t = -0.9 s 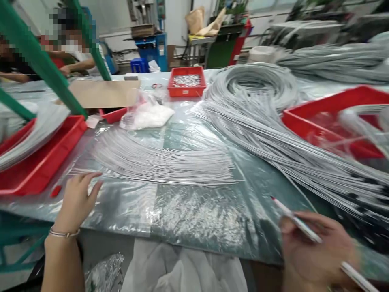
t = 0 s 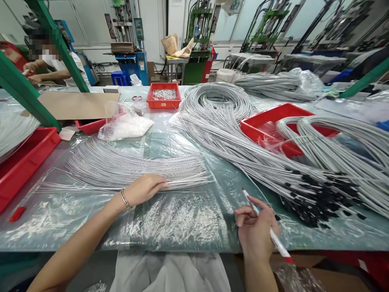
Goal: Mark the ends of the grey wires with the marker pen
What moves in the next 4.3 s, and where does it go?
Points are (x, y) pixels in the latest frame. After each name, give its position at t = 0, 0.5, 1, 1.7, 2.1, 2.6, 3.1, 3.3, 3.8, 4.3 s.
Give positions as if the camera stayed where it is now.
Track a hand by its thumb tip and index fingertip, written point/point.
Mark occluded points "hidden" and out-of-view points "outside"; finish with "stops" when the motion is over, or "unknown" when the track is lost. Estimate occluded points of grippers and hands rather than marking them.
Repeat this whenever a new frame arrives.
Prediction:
white marker pen with red end: (267, 226) (233, 231) (226, 233) (226, 229) (228, 240) (247, 238) (223, 232) (222, 233) (219, 231) (220, 229)
small bunch of thin grey wires: (119, 190) (125, 223) (115, 216) (121, 210) (123, 210) (122, 206) (119, 212) stops
left hand: (168, 184)/(166, 189) (183, 227)/(181, 225) (188, 217)/(186, 224) (191, 219)/(184, 232) (192, 231)/(180, 243) (188, 226)/(178, 239) (191, 217)/(186, 228) (190, 216)/(190, 222) (190, 216)/(193, 220) (191, 213)/(193, 215)
right hand: (267, 206)/(250, 199) (214, 211)/(215, 203) (206, 220)/(209, 222) (210, 216)/(202, 210) (206, 224)/(200, 221) (219, 220)/(212, 215) (197, 218)/(202, 222) (196, 218)/(201, 226) (197, 213)/(197, 225) (199, 211)/(199, 224)

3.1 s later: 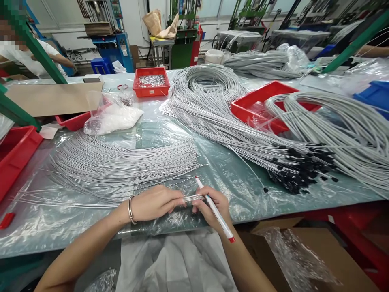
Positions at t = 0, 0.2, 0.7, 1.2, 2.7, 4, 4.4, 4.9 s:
small bunch of thin grey wires: (112, 205) (112, 205) (112, 206) (112, 205) (101, 212) (107, 209) (102, 209) (104, 209)
left hand: (185, 200)/(181, 210) (184, 199)/(185, 205) (184, 199)/(187, 203) (185, 196)/(188, 198) (186, 203)/(183, 210) (194, 189)/(185, 201) (188, 191)/(179, 203) (187, 193)/(178, 203)
right hand: (191, 200)/(196, 203) (190, 200)/(195, 207) (191, 195)/(191, 206) (192, 194)/(193, 206) (189, 197)/(192, 210) (196, 196)/(193, 176) (195, 195)/(191, 176) (194, 193)/(187, 182)

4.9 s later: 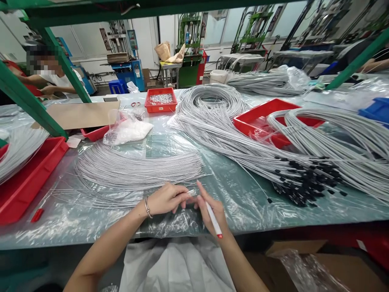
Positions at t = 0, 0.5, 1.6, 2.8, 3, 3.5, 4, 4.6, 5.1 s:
white marker pen with red end: (211, 213) (207, 213) (212, 213) (209, 213) (225, 210) (204, 217) (208, 215) (235, 221) (237, 221)
small bunch of thin grey wires: (122, 206) (121, 205) (121, 204) (131, 195) (131, 200) (135, 196) (136, 197) (139, 199) (142, 199)
left hand: (192, 196)/(184, 206) (193, 209)/(188, 212) (189, 199)/(181, 211) (191, 204)/(184, 213) (193, 202)/(184, 212) (194, 197)/(186, 209) (196, 196)/(189, 208) (197, 204)/(191, 212) (198, 203)/(192, 214)
right hand: (198, 198)/(192, 188) (192, 201)/(198, 214) (199, 200)/(193, 191) (195, 198)/(199, 211) (211, 197)/(205, 196) (197, 207)/(197, 188) (199, 208)/(200, 187) (211, 205)/(209, 207) (218, 201)/(212, 201)

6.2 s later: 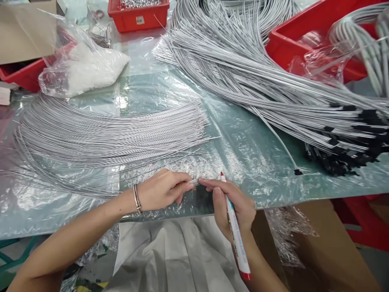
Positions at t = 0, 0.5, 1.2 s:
white marker pen with red end: (235, 226) (263, 233) (253, 223)
right hand: (212, 190)/(203, 182) (243, 202)/(225, 180) (215, 190)/(210, 193)

